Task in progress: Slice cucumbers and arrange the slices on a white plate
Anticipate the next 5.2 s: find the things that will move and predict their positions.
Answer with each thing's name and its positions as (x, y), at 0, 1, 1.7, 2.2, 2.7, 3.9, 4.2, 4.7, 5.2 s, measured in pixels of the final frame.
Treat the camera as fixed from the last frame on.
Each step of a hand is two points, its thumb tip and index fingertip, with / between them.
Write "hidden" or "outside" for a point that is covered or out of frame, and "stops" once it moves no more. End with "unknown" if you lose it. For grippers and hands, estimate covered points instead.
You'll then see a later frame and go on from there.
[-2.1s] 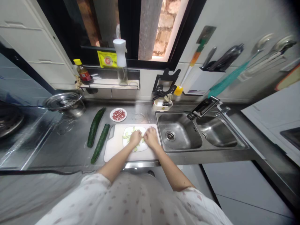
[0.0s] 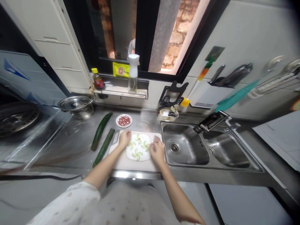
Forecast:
left hand: (129, 134)/(131, 133) (127, 124)/(125, 124) (128, 122)/(127, 122) (127, 119)/(127, 119) (129, 121)/(129, 122) (134, 134)/(133, 133) (134, 138)/(134, 137) (135, 144)/(135, 141) (133, 151)/(133, 149)
right hand: (151, 145)/(150, 146) (150, 148)/(149, 147) (145, 151)/(144, 151) (143, 146)/(142, 146) (139, 137)/(138, 137) (136, 134)/(135, 134) (137, 137)/(136, 138) (139, 142)/(138, 144) (140, 152)/(140, 153)

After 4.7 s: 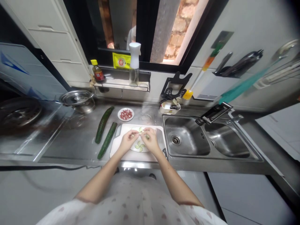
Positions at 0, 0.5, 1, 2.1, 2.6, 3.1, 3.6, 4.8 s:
left hand: (138, 136)/(138, 134) (136, 143)/(136, 141) (137, 144)/(138, 144) (138, 144)/(138, 144) (137, 143)/(137, 143) (137, 144)/(138, 144) (137, 144)/(138, 143) (125, 122)/(125, 120)
right hand: (142, 134)/(141, 136) (143, 144)/(143, 145) (141, 144)/(141, 146) (141, 145)/(141, 145) (143, 144)/(142, 143) (142, 145)/(141, 144) (142, 145)/(142, 144) (151, 141)/(150, 142)

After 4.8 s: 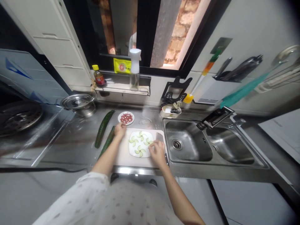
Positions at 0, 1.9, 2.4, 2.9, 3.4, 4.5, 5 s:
left hand: (125, 126)/(125, 124) (131, 120)/(130, 121) (134, 127)/(134, 129) (135, 134)/(137, 136) (135, 136)/(136, 138) (130, 139)/(129, 139) (130, 139)/(129, 139)
right hand: (151, 146)/(150, 147) (148, 147)/(147, 147) (144, 138)/(142, 138) (140, 135)/(139, 135) (139, 136)/(138, 137) (135, 139)/(136, 141) (135, 140)/(135, 140)

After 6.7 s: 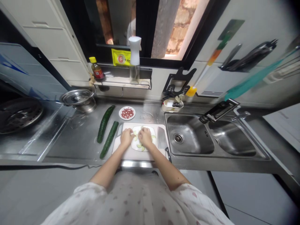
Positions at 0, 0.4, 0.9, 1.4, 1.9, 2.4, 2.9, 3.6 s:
left hand: (133, 134)/(132, 133) (134, 134)/(133, 133) (132, 134)/(132, 132) (128, 138)/(127, 136) (127, 143)/(126, 140) (131, 144)/(130, 140) (132, 144)/(131, 141) (131, 141)/(128, 135)
right hand: (139, 134)/(139, 134) (138, 135)/(138, 134) (138, 134)/(138, 134) (153, 138)/(152, 138) (159, 146)/(158, 144) (154, 146)/(155, 144) (154, 147)/(155, 144) (156, 143)/(158, 140)

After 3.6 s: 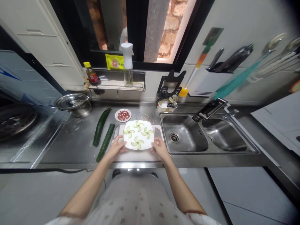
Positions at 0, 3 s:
left hand: (127, 142)/(125, 137) (133, 152)/(134, 150)

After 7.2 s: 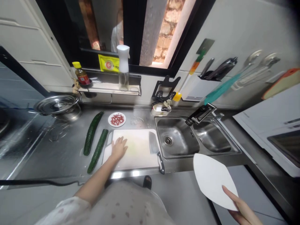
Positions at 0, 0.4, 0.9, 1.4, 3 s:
empty white plate: hidden (193, 158) (187, 150) (158, 137) (138, 122)
left hand: (126, 146)/(127, 139) (126, 145)/(127, 140) (139, 147)/(139, 145) (148, 142)/(145, 141) (129, 129)/(129, 124)

